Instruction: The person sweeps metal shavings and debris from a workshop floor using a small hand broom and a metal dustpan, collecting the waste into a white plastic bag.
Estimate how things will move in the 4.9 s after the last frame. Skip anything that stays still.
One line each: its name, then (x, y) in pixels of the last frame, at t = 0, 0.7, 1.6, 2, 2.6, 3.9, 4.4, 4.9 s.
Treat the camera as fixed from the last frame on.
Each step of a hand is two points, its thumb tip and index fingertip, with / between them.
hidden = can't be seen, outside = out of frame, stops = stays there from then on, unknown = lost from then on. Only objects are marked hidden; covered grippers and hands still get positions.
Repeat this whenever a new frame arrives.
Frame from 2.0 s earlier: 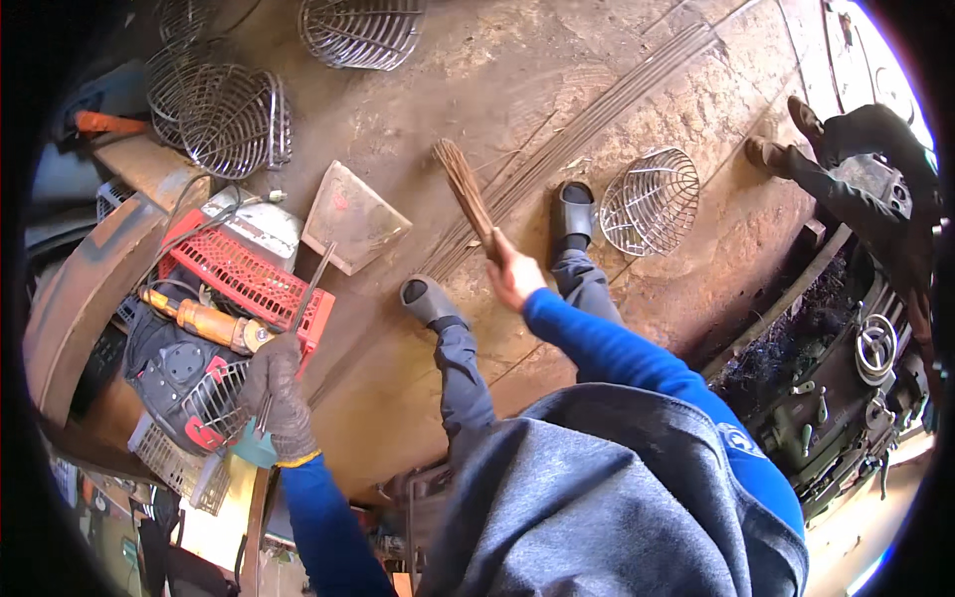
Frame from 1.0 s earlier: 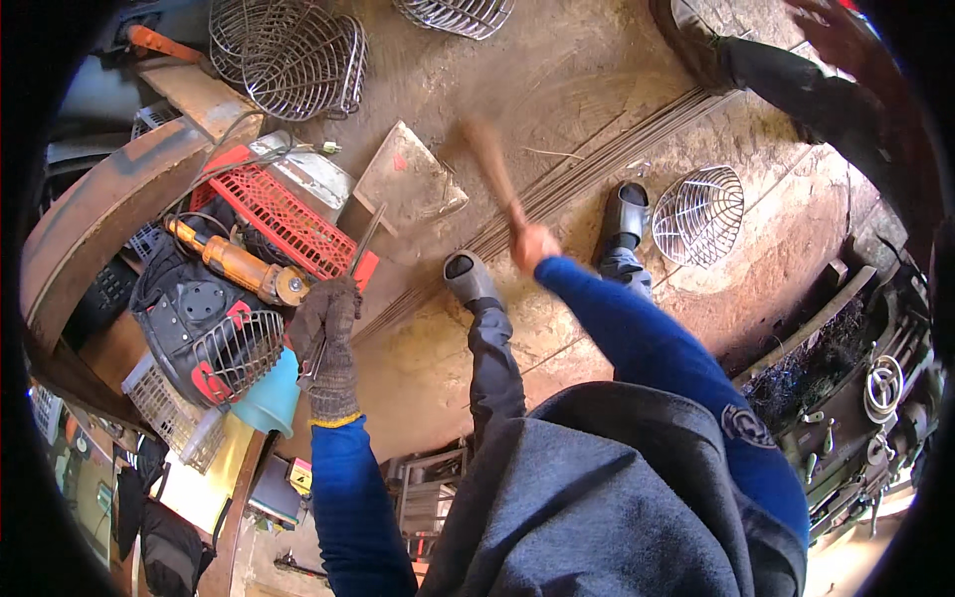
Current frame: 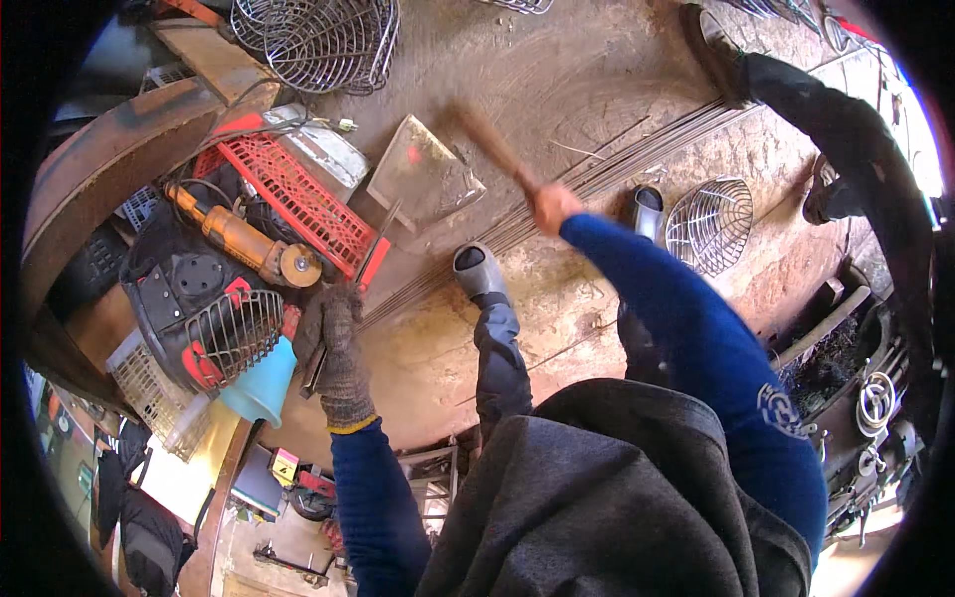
brown stick hand broom: (500, 154) (543, 198) (463, 225) (451, 231) (515, 134) (476, 155) (452, 250) (447, 288)
long-handled metal dustpan: (421, 178) (428, 189) (410, 197) (416, 191) (441, 209) (413, 237) (401, 278) (389, 278)
left hand: (338, 299)/(348, 292) (357, 314)/(358, 306) (360, 320)/(358, 313) (348, 317)/(355, 309) (418, 352)/(405, 358) (382, 389)/(385, 372) (349, 395)/(356, 387) (334, 387)/(338, 381)
right hand: (531, 198)/(526, 174) (558, 260)/(564, 218) (490, 298)/(495, 255) (487, 291)/(482, 255) (552, 172)/(537, 142) (535, 187)/(513, 158) (513, 274)/(492, 250) (469, 342)/(472, 310)

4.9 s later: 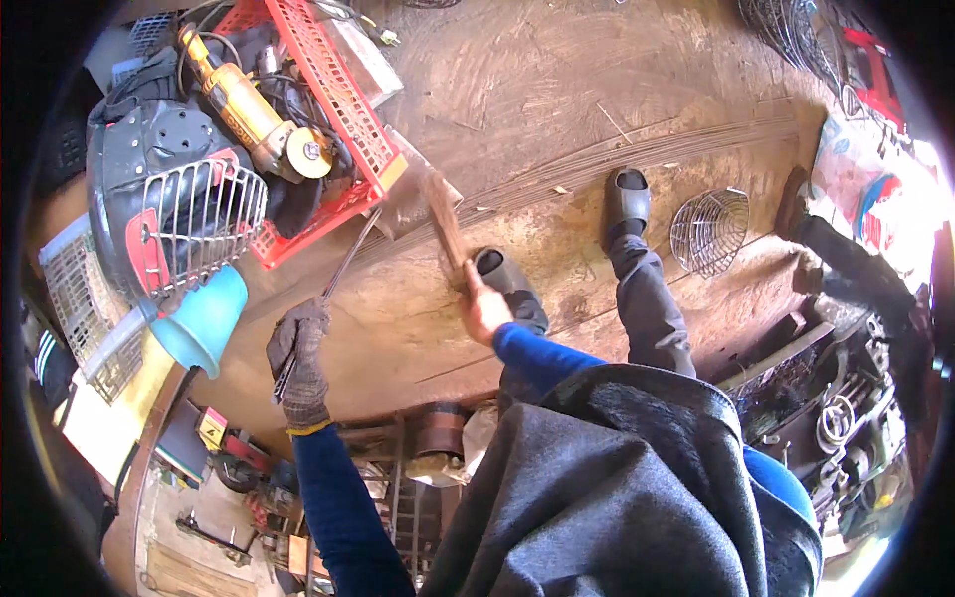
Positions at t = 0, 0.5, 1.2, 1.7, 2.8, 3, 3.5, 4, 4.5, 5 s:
brown stick hand broom: (449, 234) (434, 214) (396, 227) (393, 225) (613, 347) (625, 362) (610, 382) (618, 367) (632, 341) (686, 219)
long-handled metal dustpan: (413, 191) (418, 197) (381, 235) (383, 232) (454, 254) (529, 279) (777, 286) (750, 256) (662, 236) (596, 230)
left hand: (312, 318)/(316, 311) (311, 309)/(313, 300) (268, 306)/(271, 292) (262, 302)/(266, 293) (314, 359)/(315, 351) (351, 407)/(347, 389) outside/(638, 566) (642, 580)/(640, 562) (403, 476)/(420, 406) (423, 412)/(412, 388)
right hand: (464, 298)/(472, 263) (460, 265)/(460, 231) (393, 288)/(407, 256) (398, 275)/(406, 244) (588, 387)/(611, 369) (603, 401)/(622, 384) (588, 411)/(606, 397) (592, 404)/(611, 388) (608, 382)/(628, 362) (670, 255)/(685, 238)

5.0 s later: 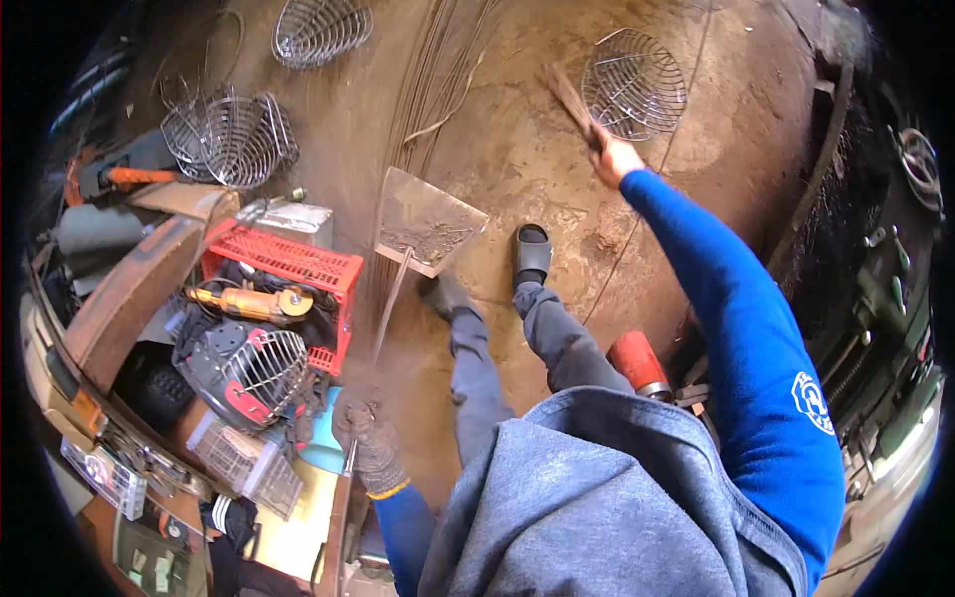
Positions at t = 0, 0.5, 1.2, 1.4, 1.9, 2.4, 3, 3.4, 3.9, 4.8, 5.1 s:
brown stick hand broom: (573, 107) (490, 157) (477, 266) (517, 217) (509, 239) (460, 274) (478, 289) (470, 221) (466, 257) (721, 296) (742, 306)
long-handled metal dustpan: (424, 224) (433, 266) (421, 278) (427, 276) (429, 268) (421, 283) (414, 319) (412, 324) (407, 330) (462, 297) (432, 192)
left hand: (356, 407)/(369, 398) (399, 394)/(405, 391) (403, 401)/(402, 390) (403, 400)/(398, 386) (401, 398)/(399, 384) (401, 401)/(400, 389) (408, 424)/(410, 415) (412, 422)/(411, 413) (409, 424)/(408, 412) (377, 481)/(371, 464) (223, 587)/(229, 563)
right hand: (591, 148)/(591, 121) (513, 203)/(510, 178) (512, 309)/(499, 278) (545, 258)/(538, 234) (548, 276)/(535, 249) (498, 313)/(485, 286) (501, 329)/(495, 299) (486, 262)/(482, 245) (492, 305)/(489, 275) (707, 362)/(727, 333) (714, 363)/(733, 337)

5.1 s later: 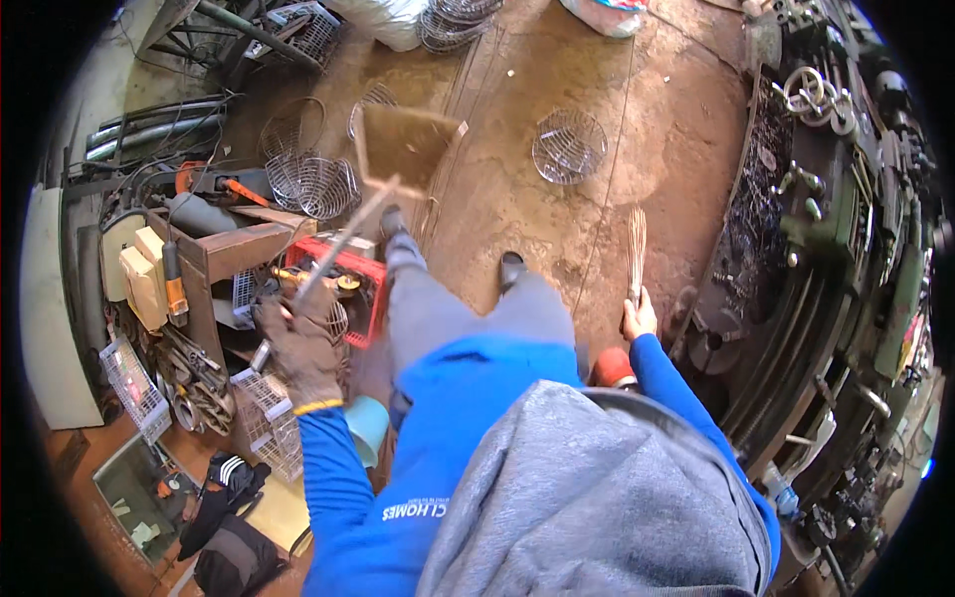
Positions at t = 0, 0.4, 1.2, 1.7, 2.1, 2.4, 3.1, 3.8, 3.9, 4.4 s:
brown stick hand broom: (637, 257) (636, 337) (673, 280) (655, 231) (617, 238) (628, 201) (650, 236) (652, 198) (651, 193) (556, 127)
long-handled metal dustpan: (404, 149) (342, 114) (328, 220) (298, 271) (293, 274) (321, 200) (370, 76) (367, 55) (378, 56) (415, 119)
left hand: (270, 303)/(286, 291) (211, 268)/(221, 271) (272, 338)/(275, 337) (253, 408)/(266, 413) (235, 430)/(250, 413) (230, 340)/(243, 339) (227, 150)/(244, 154) (276, 119)/(230, 125) (290, 125)/(247, 125) (364, 175)/(359, 164)
right hand: (625, 302)/(643, 286) (618, 372)/(636, 359) (667, 324)/(681, 306) (665, 279)/(674, 257) (626, 281)/(640, 260) (630, 248)/(647, 226) (643, 267)/(654, 266) (649, 227)/(659, 224) (648, 225)/(656, 223) (570, 150)/(578, 140)

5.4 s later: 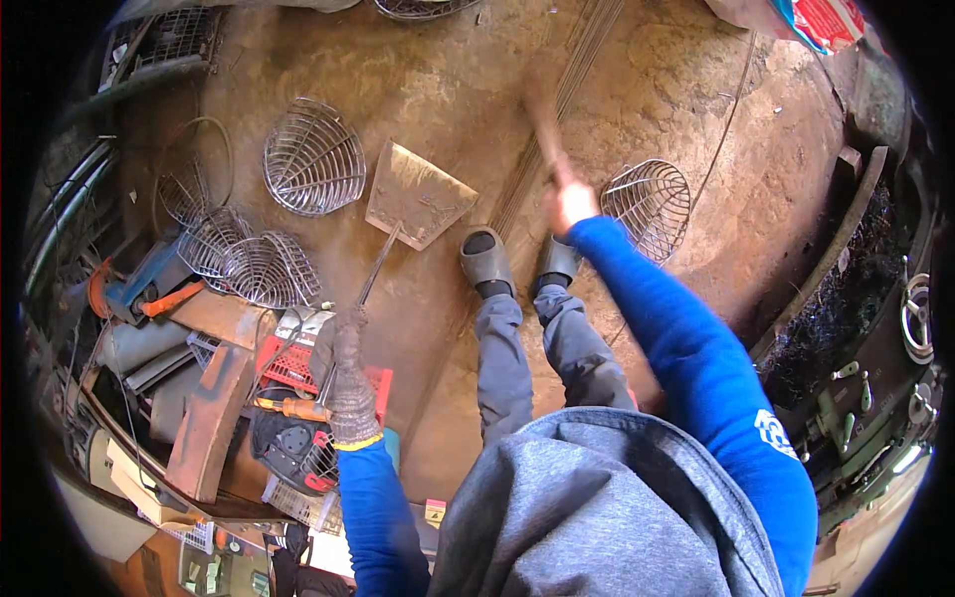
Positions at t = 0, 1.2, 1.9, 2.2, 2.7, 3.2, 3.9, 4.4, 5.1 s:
brown stick hand broom: (548, 131) (560, 78) (452, 226) (540, 119) (445, 225) (432, 277) (436, 263) (425, 298) (539, 198)
long-handled metal dustpan: (415, 197) (402, 195) (379, 211) (360, 223) (355, 237) (361, 267) (347, 284) (351, 285) (300, 308)
left hand: (346, 331)/(354, 316) (347, 341)/(352, 325) (350, 346)/(351, 329) (349, 362)/(350, 349) (362, 372)/(364, 360) (364, 393)/(363, 381) (360, 398)/(364, 385) (360, 401)/(365, 389) (327, 483)/(322, 468)
right hand: (552, 192)/(558, 166) (563, 123)/(569, 109) (484, 288)/(485, 249) (562, 178)/(566, 142) (498, 278)/(488, 242) (469, 322)/(467, 287) (487, 303)/(478, 270) (458, 341)/(458, 306) (571, 255)/(577, 216)

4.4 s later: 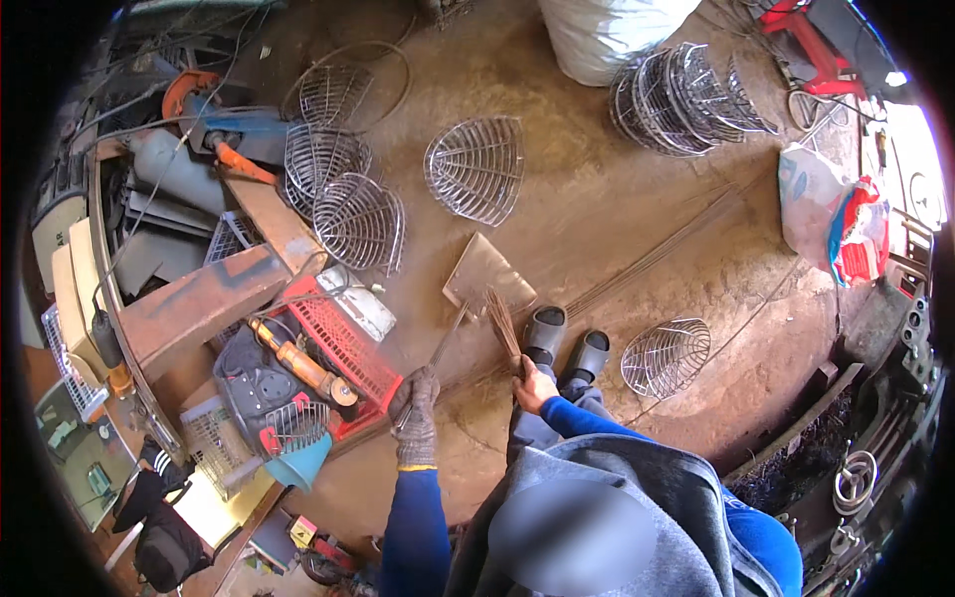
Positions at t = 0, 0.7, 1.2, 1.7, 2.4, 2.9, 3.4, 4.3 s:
brown stick hand broom: (506, 330) (639, 307) (541, 113) (587, 159) (737, 517) (736, 457) (754, 452) (771, 412)
long-handled metal dustpan: (485, 279) (451, 265) (412, 220) (374, 149) hidden hidden hidden (870, 379)
left hand: (422, 379)/(425, 372) (344, 438)/(345, 420) (294, 392)/(300, 391) (281, 242)/(288, 244) unknown
right hand: (515, 379)/(527, 352) (642, 356)/(655, 332) (550, 150)/(557, 134) (593, 215)/(599, 199) (709, 535)/(703, 531) (715, 477)/(710, 474) (738, 463)/(728, 463) (771, 414)/(763, 414)

